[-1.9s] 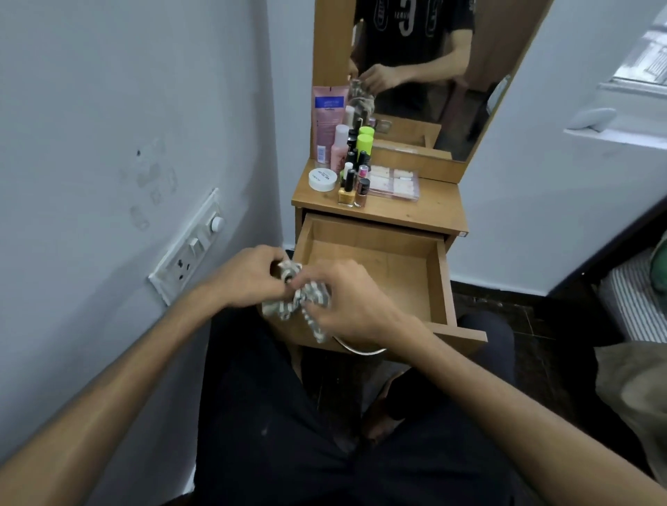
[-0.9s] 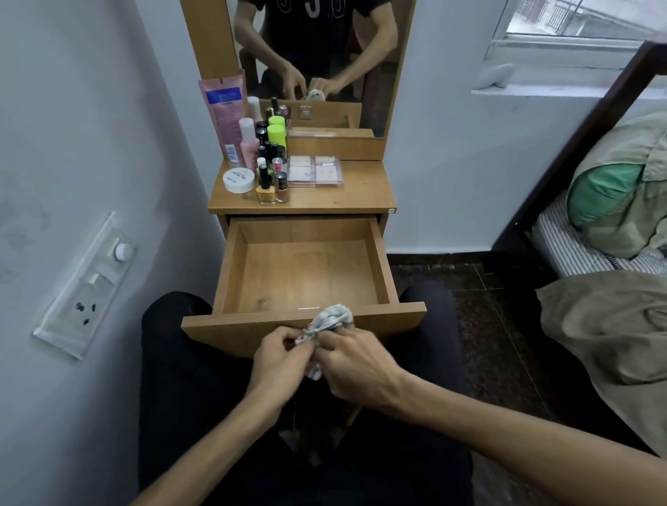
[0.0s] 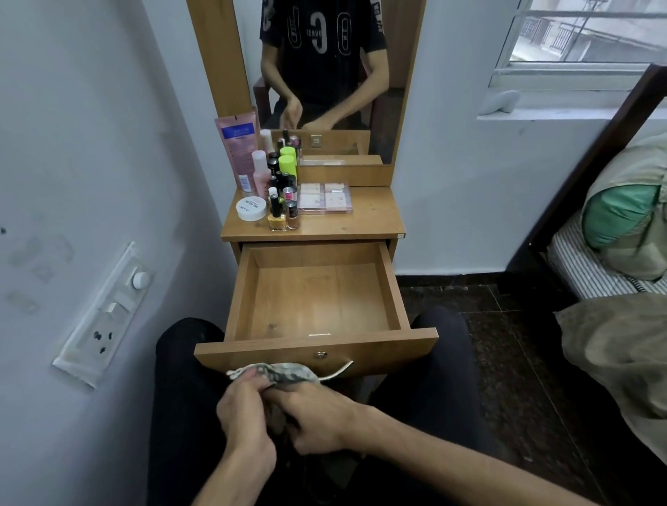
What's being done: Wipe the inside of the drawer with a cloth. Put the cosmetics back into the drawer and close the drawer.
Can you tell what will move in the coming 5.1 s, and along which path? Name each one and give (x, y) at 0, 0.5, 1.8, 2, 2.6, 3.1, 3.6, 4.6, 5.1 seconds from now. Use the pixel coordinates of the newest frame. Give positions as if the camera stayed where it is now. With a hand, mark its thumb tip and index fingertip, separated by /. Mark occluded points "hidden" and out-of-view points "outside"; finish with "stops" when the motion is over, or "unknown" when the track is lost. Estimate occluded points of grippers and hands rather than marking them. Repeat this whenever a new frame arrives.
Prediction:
striped cloth: (279, 376) (352, 278) (362, 186) (359, 177) (375, 188) stops
clear case of false nails: (324, 197) (324, 197) (324, 197) (324, 197) (319, 197) (334, 212) (328, 263) (274, 257) (273, 250)
left hand: (270, 384)/(268, 364) (343, 258)/(349, 232) (318, 222)/(326, 213) (277, 203)/(276, 194) (282, 214)/(268, 193) (312, 232)/(307, 223) (297, 271)/(298, 270) (263, 265)/(263, 265) (279, 201)/(279, 190)
right hand: (297, 428)/(264, 394) (343, 288)/(347, 262) (362, 192)/(362, 188) (354, 180)/(361, 168) (325, 217)/(325, 191) (344, 239)/(341, 222) (329, 272)/(329, 268) (279, 287)/(278, 286) (286, 208)/(293, 198)

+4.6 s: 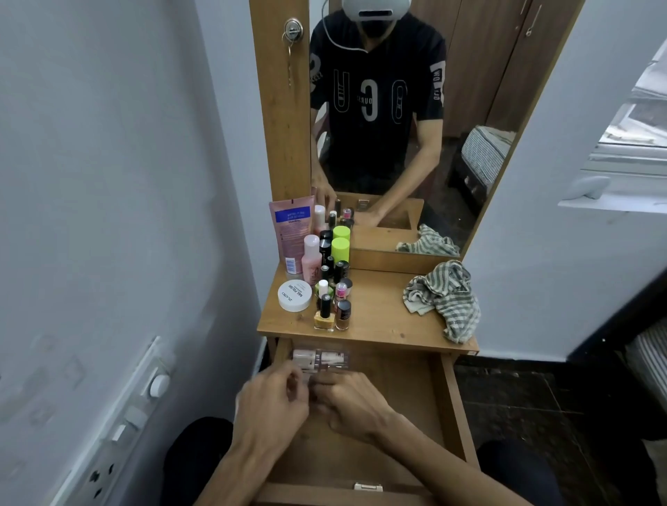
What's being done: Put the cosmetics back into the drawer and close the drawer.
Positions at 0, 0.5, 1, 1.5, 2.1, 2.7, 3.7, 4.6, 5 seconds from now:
yellow nail polish with black cap: (325, 316) (327, 311) (300, 390) (286, 394) (289, 401) stops
brown nail polish with wide dark cap: (343, 315) (344, 312) (325, 391) (306, 402) stops
dark nail polish with white cap: (323, 291) (323, 291) (323, 291) (323, 291) (324, 292) (311, 369) (282, 416) stops
pink and red lip balm: (342, 292) (342, 292) (342, 292) (342, 292) (340, 302) (349, 376) (298, 415) stops
green nail polish with black cap: hidden hidden hidden hidden hidden (326, 287) (326, 287) (323, 300) (320, 406)
clear nail polish with grey cap: hidden hidden hidden hidden hidden (344, 293) (344, 293) (340, 294) (348, 384)
left hand: (303, 381)/(304, 382) (333, 306)/(333, 290) (302, 388)/(304, 377) (293, 399)/(293, 390) (334, 289)/(333, 267) (313, 370)/(313, 366) (291, 414)/(284, 409) (319, 289)/(321, 279) (322, 390)/(321, 386)
right hand: (317, 401)/(315, 396) (339, 311)/(347, 297) (323, 394)/(324, 383) (308, 407)/(305, 397) (342, 286)/(348, 268) (351, 361)/(350, 351) (302, 409)/(303, 396) (336, 295)/(341, 286) (343, 390)/(351, 383)

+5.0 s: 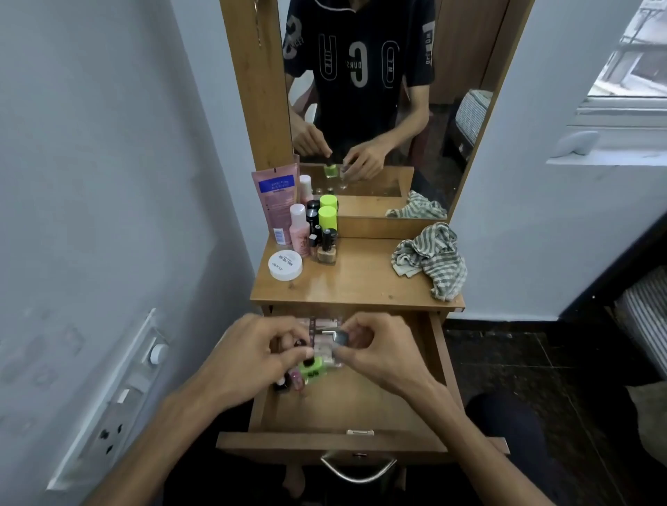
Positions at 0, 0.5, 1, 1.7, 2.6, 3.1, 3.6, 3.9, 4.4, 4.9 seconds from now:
green nail polish with black cap: (311, 364) (284, 396) stops
clear nail polish with grey cap: (338, 344) (299, 392) stops
beige nail polish with black cap: (326, 250) (326, 250) (326, 250) (327, 239) (326, 372) (316, 379) stops
dark nail polish with round black cap: (332, 238) (332, 238) (332, 238) (335, 235) (338, 359) (327, 367) (322, 363) stops
small brown bottle with black cap: (313, 246) (313, 246) (313, 246) (313, 246) (313, 246) (313, 246) (313, 246) (315, 240) (316, 250) (329, 363)
small dark bottle with blue-white label: hidden hidden hidden hidden (320, 245) (320, 245) (320, 245) (320, 238) (326, 243) (363, 355)
left hand: (312, 349)/(310, 346) (280, 407)/(280, 394) (292, 362)/(290, 351) (330, 237)/(330, 231) (330, 372)/(330, 365) (317, 376)/(318, 373) (310, 274)/(314, 257) (316, 238)/(316, 228) (321, 249)/(316, 241) (336, 368)/(331, 359)
right hand: (333, 350)/(341, 343) (307, 397)/(305, 390) (320, 374)/(315, 355) (335, 244)/(336, 234) (336, 366)/(332, 359) (328, 375)/(325, 367) (330, 253)/(322, 237) (325, 236)/(315, 219) (327, 241)/(329, 236) (362, 344)/(365, 342)

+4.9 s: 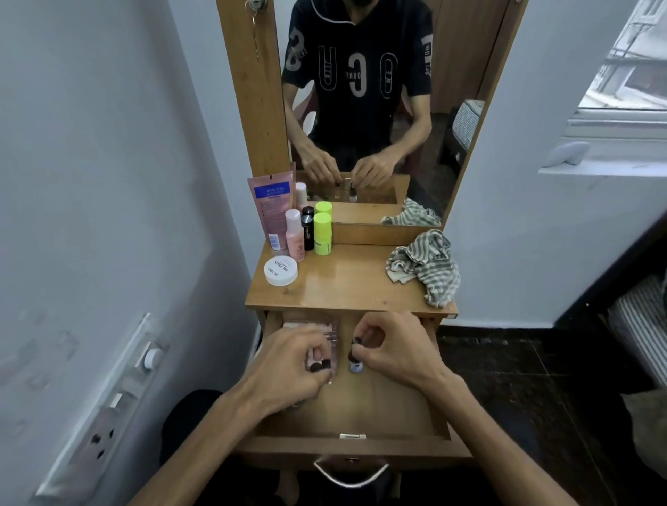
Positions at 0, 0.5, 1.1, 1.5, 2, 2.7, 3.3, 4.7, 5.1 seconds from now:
small brown bottle with black cap: (322, 367) (311, 389) hidden hidden hidden hidden hidden hidden hidden
small dark bottle with blue-white label: (355, 359) (328, 379) stops
pink bottle with pale cap: (295, 235) (295, 235) (295, 235) (300, 236) (307, 238) (287, 401) (264, 404) (328, 392) (326, 421)
neon green bottle: (323, 234) (323, 234) (323, 234) (322, 228) (346, 261) (326, 398) (295, 410) (275, 417) (275, 417)
left hand: (328, 372)/(324, 363) (317, 400)/(312, 395) (317, 321)/(311, 316) (302, 221)/(296, 216) (307, 237)/(305, 224) (292, 404)/(292, 390) (276, 412)/(267, 402) (316, 396)/(315, 384) (298, 388)/(300, 384)
right hand: (355, 348)/(358, 347) (328, 372)/(329, 368) (332, 262)/(333, 248) (312, 225)/(324, 208) (340, 252)/(349, 234) (325, 404)/(324, 387) (291, 412)/(290, 403) (334, 410)/(324, 377) (328, 420)/(326, 410)

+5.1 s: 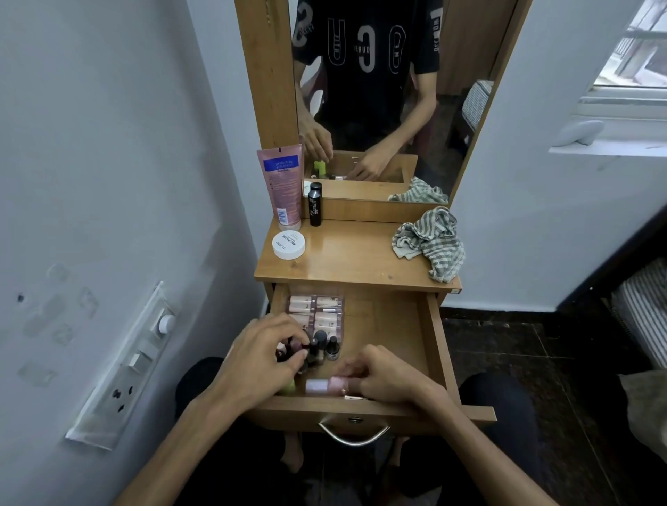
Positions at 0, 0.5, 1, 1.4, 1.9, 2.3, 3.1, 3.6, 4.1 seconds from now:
round white jar: (289, 244) (287, 242) (292, 241) (318, 279) (328, 331) (295, 329) (390, 351) (401, 383) (404, 381)
slim black bottle: (315, 207) (315, 207) (315, 207) (315, 204) (346, 278) (326, 355) (325, 358) stops
left hand: (305, 353)/(308, 349) (298, 251)/(277, 235) (308, 252)/(282, 235) (337, 294)/(318, 269) (344, 355)/(333, 320) (308, 352)/(305, 313) (411, 373)/(393, 331) (305, 220)/(292, 211) (274, 162)/(268, 165)
right hand: (333, 384)/(331, 376) (332, 382)/(325, 375) (344, 241)/(341, 231) (310, 201)/(314, 187) (348, 267)/(350, 255) (328, 357)/(324, 344) (398, 344)/(386, 327) (405, 374)/(388, 358) (396, 344)/(388, 329)

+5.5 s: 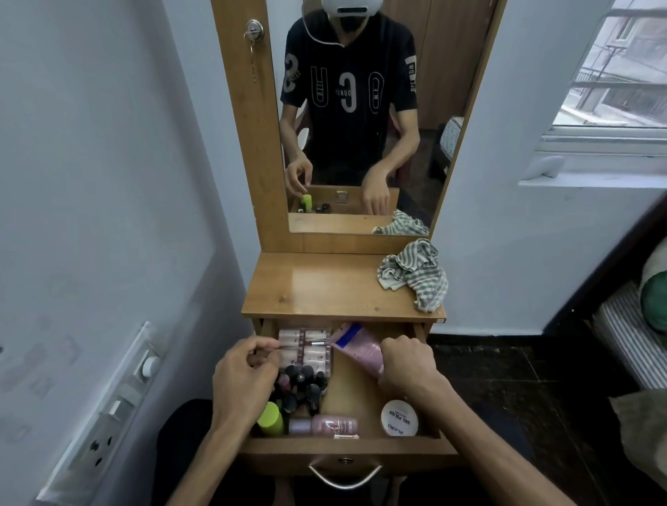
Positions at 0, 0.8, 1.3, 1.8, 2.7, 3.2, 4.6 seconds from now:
wooden drawer: (342, 393) (342, 393) (342, 393) (342, 393) (342, 391) (341, 350) (342, 316)
pink tube with blue label: (361, 348) (353, 355) (356, 357) (353, 354) (378, 365) hidden hidden
left hand: (276, 352)/(283, 346) (266, 375)/(276, 367) (269, 381)/(278, 374) (268, 379)/(278, 373) (316, 473)/(315, 373) (315, 381)/(317, 301) (321, 334)/(323, 315)
right hand: (378, 371)/(383, 358) (375, 372)/(382, 359) (379, 376)/(386, 365) (357, 368)/(368, 345) (368, 456)/(351, 377) (361, 380)/(349, 301) (354, 347)/(352, 311)

